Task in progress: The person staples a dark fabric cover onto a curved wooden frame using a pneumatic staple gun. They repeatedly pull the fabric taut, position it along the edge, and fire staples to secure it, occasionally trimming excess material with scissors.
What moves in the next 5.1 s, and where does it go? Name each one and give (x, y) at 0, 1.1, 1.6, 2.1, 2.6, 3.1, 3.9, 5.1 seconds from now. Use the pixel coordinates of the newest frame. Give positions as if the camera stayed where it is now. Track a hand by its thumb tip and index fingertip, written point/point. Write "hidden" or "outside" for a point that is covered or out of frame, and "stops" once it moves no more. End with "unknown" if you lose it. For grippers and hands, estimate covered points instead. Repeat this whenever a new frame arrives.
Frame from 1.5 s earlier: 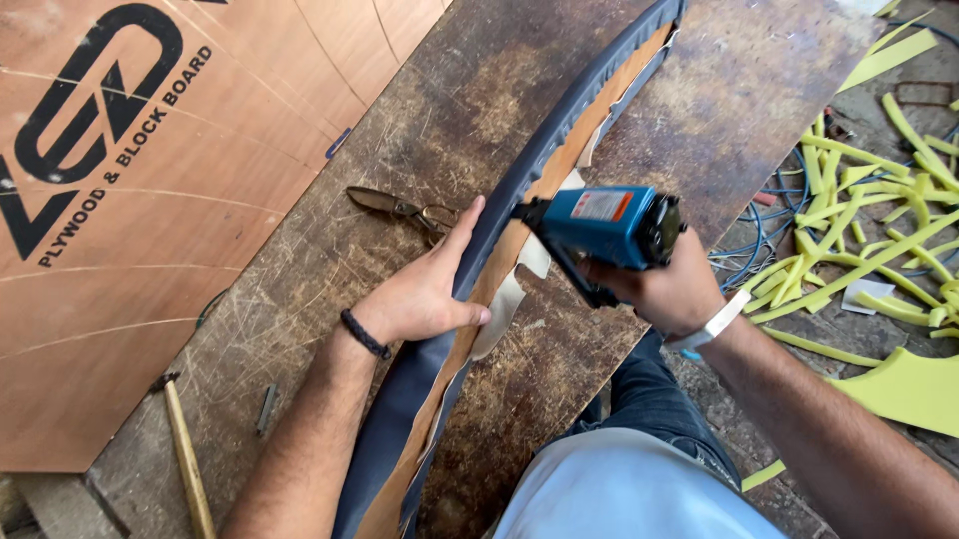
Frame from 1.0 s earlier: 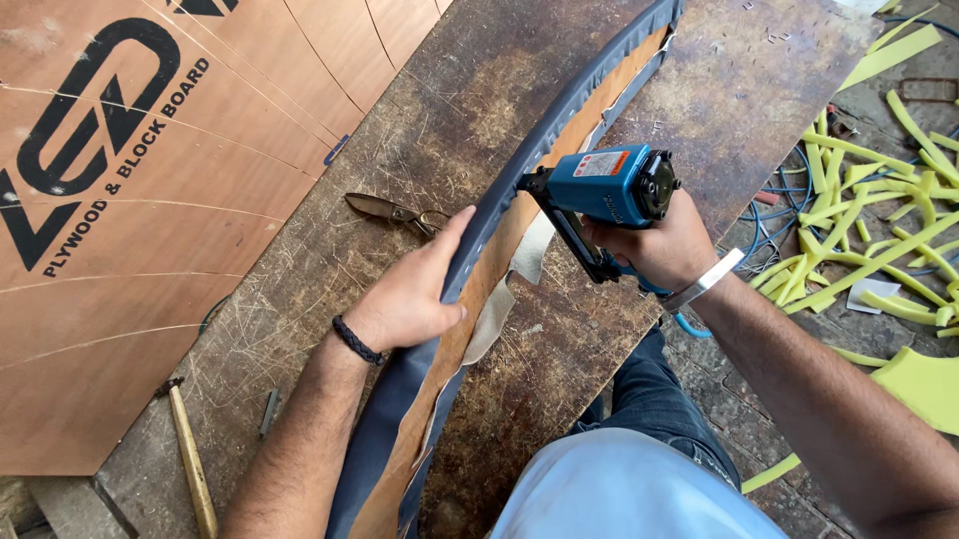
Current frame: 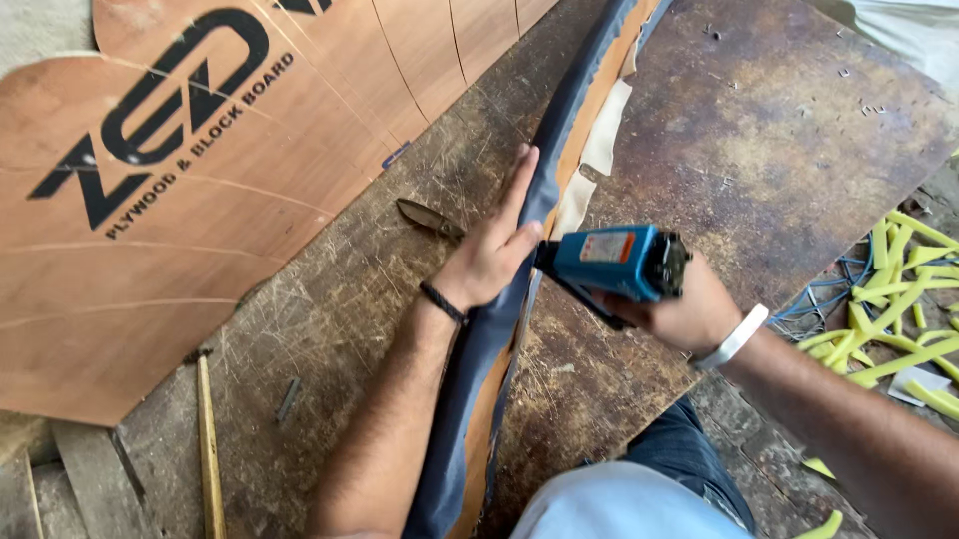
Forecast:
blue pneumatic staple gun: (611, 265) (617, 230) (597, 333) (603, 252) (575, 302) (536, 383) (520, 396) (649, 297)
curved wooden frame with dark fabric cover: (545, 195) (550, 189) (525, 251) (530, 214) (518, 221) (472, 235) (451, 262) (462, 230)
left hand: (539, 223)/(527, 144) (536, 256)/(520, 147) (484, 313)/(488, 241) (517, 294)/(490, 210) (519, 332)/(468, 220) (454, 372)/(426, 308) (437, 456)/(409, 351) (428, 399)/(424, 393)
right hand: (603, 302)/(604, 260) (611, 277)/(616, 232) (600, 375)/(589, 339) (603, 297)/(605, 247) (578, 342)/(581, 308) (545, 414)/(537, 383) (529, 431)/(530, 403) (663, 326)/(658, 283)

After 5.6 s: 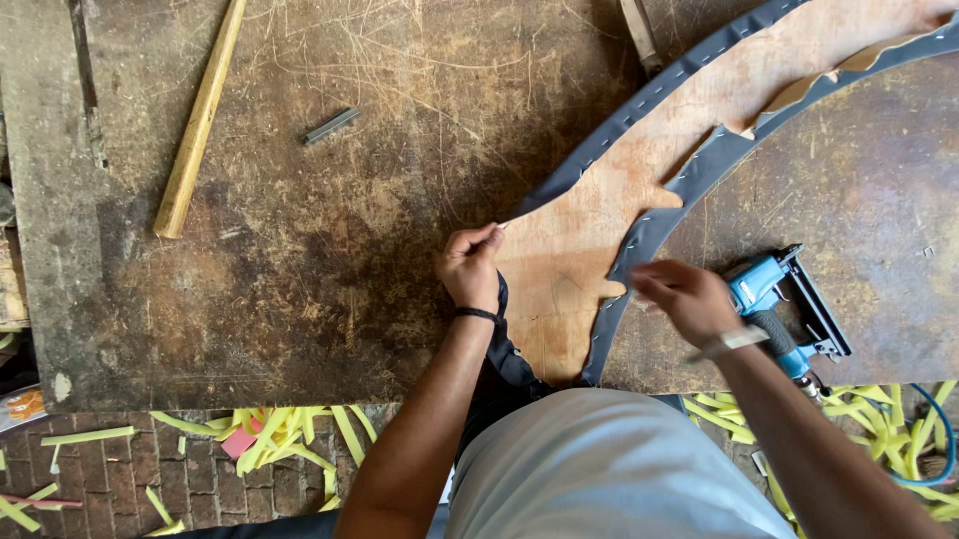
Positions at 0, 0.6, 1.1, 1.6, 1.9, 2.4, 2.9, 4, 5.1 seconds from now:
blue pneumatic staple gun: (776, 310) (776, 310) (776, 310) (776, 310) (776, 310) (759, 270) (746, 226) (717, 173) (793, 249)
curved wooden frame with dark fabric cover: (737, 78) (751, 63) (756, 56) (776, 53) (777, 69) (815, 115) (811, 107) (828, 91) (786, 101)
left hand: (499, 225)/(492, 225) (522, 185)/(553, 201) (553, 197)/(572, 160) (566, 192)/(595, 166) (578, 213)/(589, 163) (625, 220)/(650, 143) (629, 202)/(654, 132) (630, 209)/(654, 136) (519, 178)/(565, 190)
right hand: (640, 284)/(636, 274) (543, 215)/(561, 252) (553, 231)/(565, 260) (572, 243)/(588, 273) (582, 246)/(577, 257) (745, 307)/(788, 260) (720, 257)/(739, 271) (707, 208)/(724, 223) (768, 277)/(817, 225)

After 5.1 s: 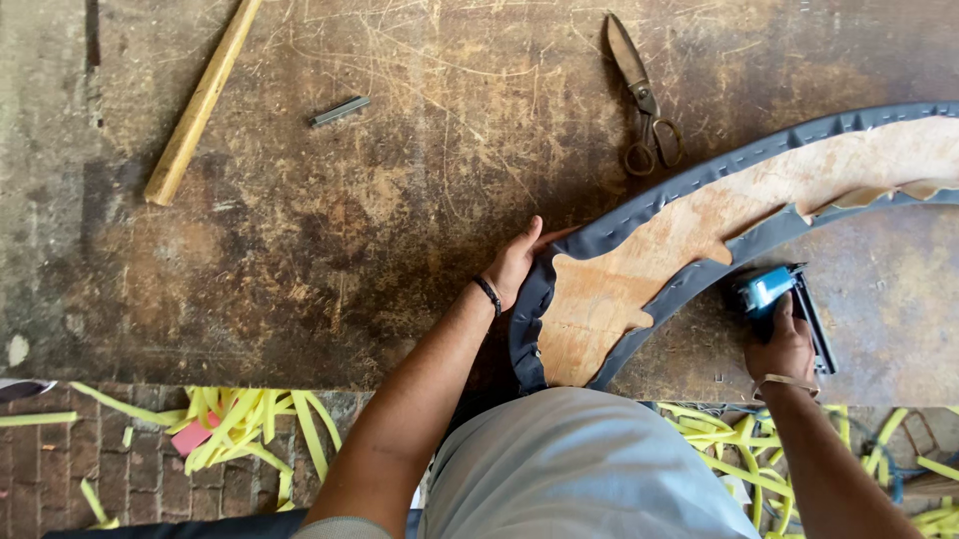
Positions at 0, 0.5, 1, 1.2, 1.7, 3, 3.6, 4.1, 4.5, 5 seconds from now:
blue pneumatic staple gun: (776, 307) (762, 304) (762, 304) (762, 304) (762, 304) (768, 310) (624, 290) (591, 277) (630, 252) (640, 271)
curved wooden frame with dark fabric cover: (787, 180) (787, 159) (765, 172) (764, 171) (761, 167) (778, 179) (761, 166) (750, 174) (742, 170) (759, 164)
left hand: (537, 218)/(575, 233) (531, 255)/(552, 240) (543, 269)/(547, 230) (544, 272)/(554, 228) (545, 258)/(548, 238) (568, 276)/(552, 247) stops
right hand: (747, 329)/(790, 287) (548, 227)/(560, 267) (549, 258)/(562, 282) (547, 260)/(560, 284) (545, 250)/(558, 268) (743, 353)/(798, 332) (634, 346)/(655, 348) (610, 326)/(642, 329) (644, 306)/(655, 315) (646, 322)/(668, 329)

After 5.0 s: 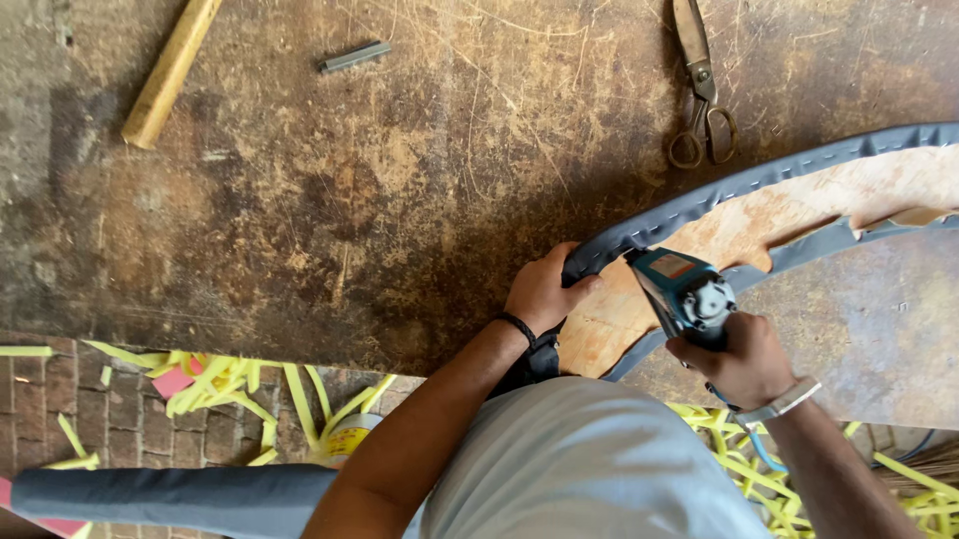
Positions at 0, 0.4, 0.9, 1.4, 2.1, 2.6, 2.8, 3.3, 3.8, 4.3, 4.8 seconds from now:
blue pneumatic staple gun: (686, 299) (816, 355) (937, 367) outside outside (947, 259) outside outside outside outside outside
curved wooden frame with dark fabric cover: (832, 187) (841, 187) (874, 200) (878, 205) (841, 193) (860, 184) (882, 177) (842, 190) (859, 184) (850, 180) (887, 178)
left hand: (598, 283)/(577, 251) (594, 280)/(571, 261) (590, 292)/(571, 276) (820, 277)/(811, 235) (830, 218)/(814, 209) (840, 196)/(821, 191) (872, 202)/(850, 178) (937, 219)/(924, 196) (928, 196)/(916, 192) (919, 197)/(908, 193) (826, 176)/(836, 147)
right hand: (676, 346)/(699, 355) (780, 385)/(798, 362) (882, 391)/(915, 350) (888, 366)/(901, 355) (907, 281)/(911, 291) (868, 290)/(877, 295) outside outside (958, 282)/(957, 291) outside outside

